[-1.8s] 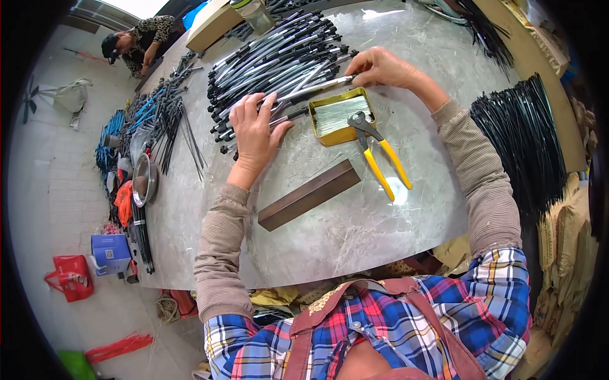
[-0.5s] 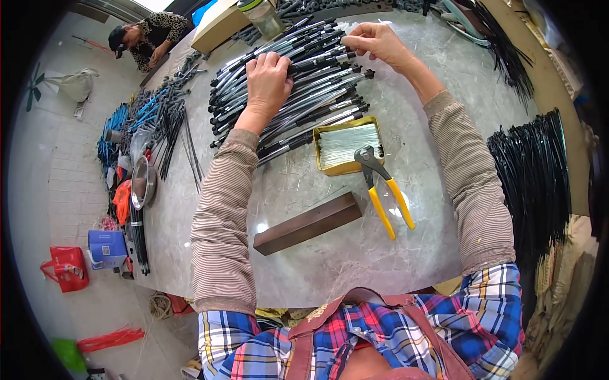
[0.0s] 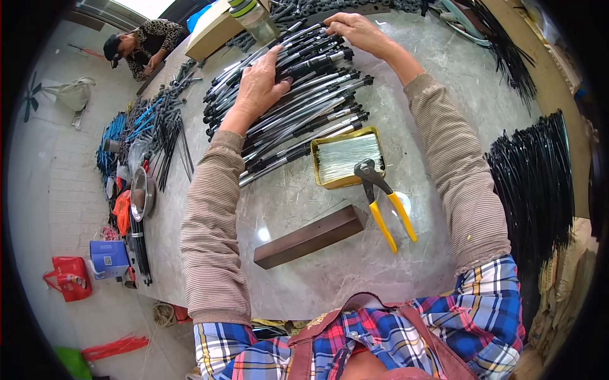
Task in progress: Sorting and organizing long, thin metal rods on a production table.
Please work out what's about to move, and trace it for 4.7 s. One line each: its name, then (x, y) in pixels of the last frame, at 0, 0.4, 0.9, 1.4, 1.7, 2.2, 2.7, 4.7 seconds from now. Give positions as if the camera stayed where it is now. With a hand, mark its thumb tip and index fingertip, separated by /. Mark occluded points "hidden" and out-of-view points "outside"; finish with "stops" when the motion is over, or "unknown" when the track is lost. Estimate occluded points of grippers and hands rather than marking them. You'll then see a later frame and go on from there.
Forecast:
small bunch of silver and black rods: (284, 73) (285, 67) (285, 69) (287, 70) (281, 66) (119, 78) (250, 101) (239, 31)
left hand: (288, 82)/(282, 51) (287, 75)/(279, 45) (288, 81)/(284, 60) (287, 82)/(288, 57) (284, 77)/(277, 55) (141, 46)/(129, 44) (224, 113)/(238, 112) (254, 33)/(244, 27)
right hand: (330, 25)/(325, 21) (341, 35)/(338, 27) (338, 30)/(340, 37) (335, 30)/(337, 39) (333, 20)/(335, 31) (299, 20)/(297, 10) (304, 106)/(295, 86) (324, 32)/(323, 29)

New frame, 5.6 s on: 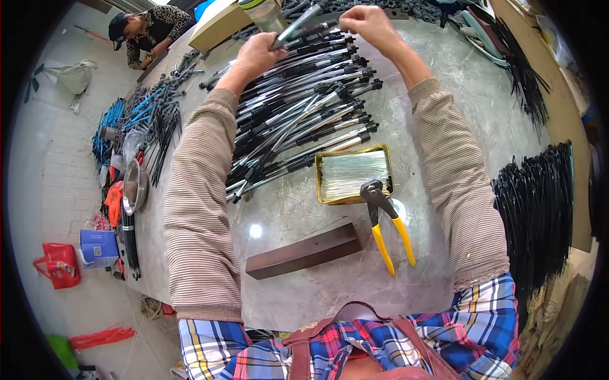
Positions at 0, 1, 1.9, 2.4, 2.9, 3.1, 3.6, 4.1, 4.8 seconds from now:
pile of silver and black rods: (297, 109) (277, 116) (280, 101) (271, 110) (280, 102) (283, 99) (279, 98) (278, 91) (309, 52)
left hand: (283, 54)/(279, 49) (301, 147)/(270, 115) (295, 144)/(276, 122) (185, 142)/(202, 128) (185, 194)/(181, 177) (190, 230)/(187, 217) (204, 269)/(203, 261) (206, 296)/(204, 288) (218, 310)/(221, 306)
right hand: (340, 25)/(341, 23) (271, 66)/(267, 47) (329, 83)/(327, 76) (298, 135)/(285, 101) (283, 136)/(275, 114) (275, 120)/(275, 112) (273, 150)/(266, 144) (273, 147)/(268, 144) (347, 41)/(349, 40)

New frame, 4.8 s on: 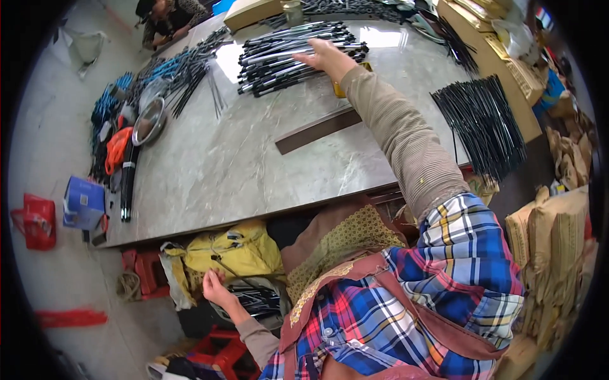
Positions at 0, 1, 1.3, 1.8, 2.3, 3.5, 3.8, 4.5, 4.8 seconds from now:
metal rod with black fittings: (228, 270) (228, 270) (228, 270) (228, 270) (232, 289) (251, 309) hidden hidden hidden
left hand: (210, 272)/(212, 269) (229, 306)/(230, 303) (255, 310)/(254, 310) (248, 315)/(245, 317) (233, 309)/(237, 307) (258, 316)/(257, 319) (269, 319)/(269, 322) (276, 330)/(280, 332) (244, 334)/(247, 334)
right hand: (303, 42)/(304, 44) (335, 22)/(333, 22) (255, 115)/(250, 114) (243, 292)/(246, 282) (236, 298)/(234, 286) (259, 311)/(255, 303) (259, 317)/(251, 310) (265, 324)/(255, 317) (267, 316)/(258, 309)

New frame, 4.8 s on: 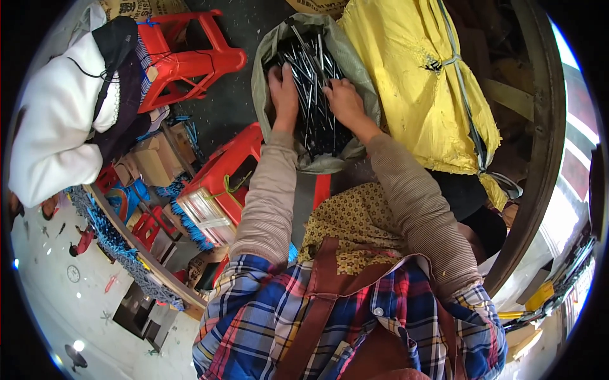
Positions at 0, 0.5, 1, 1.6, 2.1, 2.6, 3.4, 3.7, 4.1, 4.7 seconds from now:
large bundle of silver and black rods: (312, 93) (312, 93) (312, 94) (309, 92) (310, 91) (307, 93) (319, 104) (313, 98) (302, 102) (314, 96)
left hand: (282, 65)/(280, 64) (285, 12)/(286, 18) (284, 90)/(292, 90) (292, 84)/(302, 86) (298, 88)/(303, 91) (291, 84)/(294, 86) (306, 107)/(305, 97) (306, 96)/(299, 91) (291, 85)/(279, 82) (310, 80)/(313, 86)
right hand: (323, 96)/(331, 77) (320, 106)/(331, 79) (318, 96)/(345, 74) (317, 94)/(325, 76) (315, 92)/(319, 78) (315, 94)/(324, 81) (327, 99)/(329, 94) (326, 91)/(334, 91) (328, 86)/(333, 82) (323, 86)/(319, 83)

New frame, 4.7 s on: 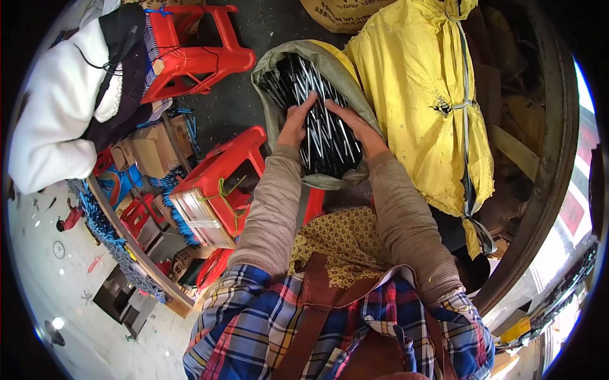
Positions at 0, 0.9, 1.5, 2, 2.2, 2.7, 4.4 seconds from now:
large bundle of silver and black rods: (318, 114) (326, 118) (342, 173) (343, 239) (374, 282) hidden (563, 290)
left hand: (315, 94)/(317, 100) (308, 80)/(318, 82) (326, 144)/(341, 139) (351, 271)/(361, 224) (379, 316)/(396, 269) unknown
right hand: (327, 105)/(324, 99) (323, 88)/(317, 93) (337, 161)/(351, 141) (363, 268)/(387, 195) (381, 311)/(428, 234) unknown

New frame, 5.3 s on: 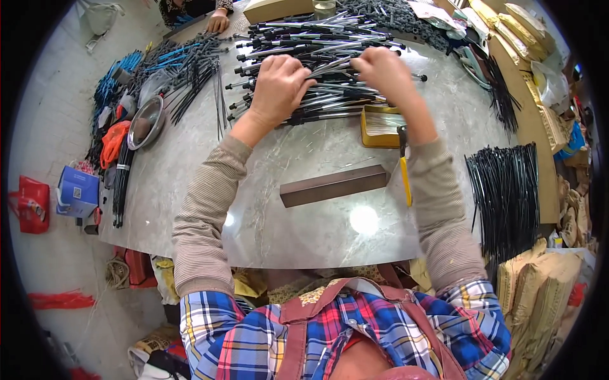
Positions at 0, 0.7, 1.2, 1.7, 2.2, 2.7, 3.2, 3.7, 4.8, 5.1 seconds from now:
large bundle of silver and black rods: (324, 71) (314, 69) (316, 72) (311, 73) (326, 67) (321, 69) (323, 73) (314, 71) (318, 78) (318, 79)
left hand: (307, 75)/(308, 67) (290, 90)/(280, 73) (304, 80)/(291, 65) (326, 84)/(320, 66) (343, 99)/(342, 68) (351, 85)/(335, 39) (332, 60)/(313, 27) (327, 83)/(314, 42) (312, 83)/(302, 41) (314, 80)/(312, 51)
right hand: (357, 61)/(361, 63) (405, 46)/(402, 41) (346, 44)/(345, 39) (330, 43)/(341, 44) (428, 24)/(418, 27) (404, 17)/(379, 20) (373, 4)/(374, 7) (337, 16)/(341, 14) (330, 25)/(335, 24) (331, 28)/(332, 26)

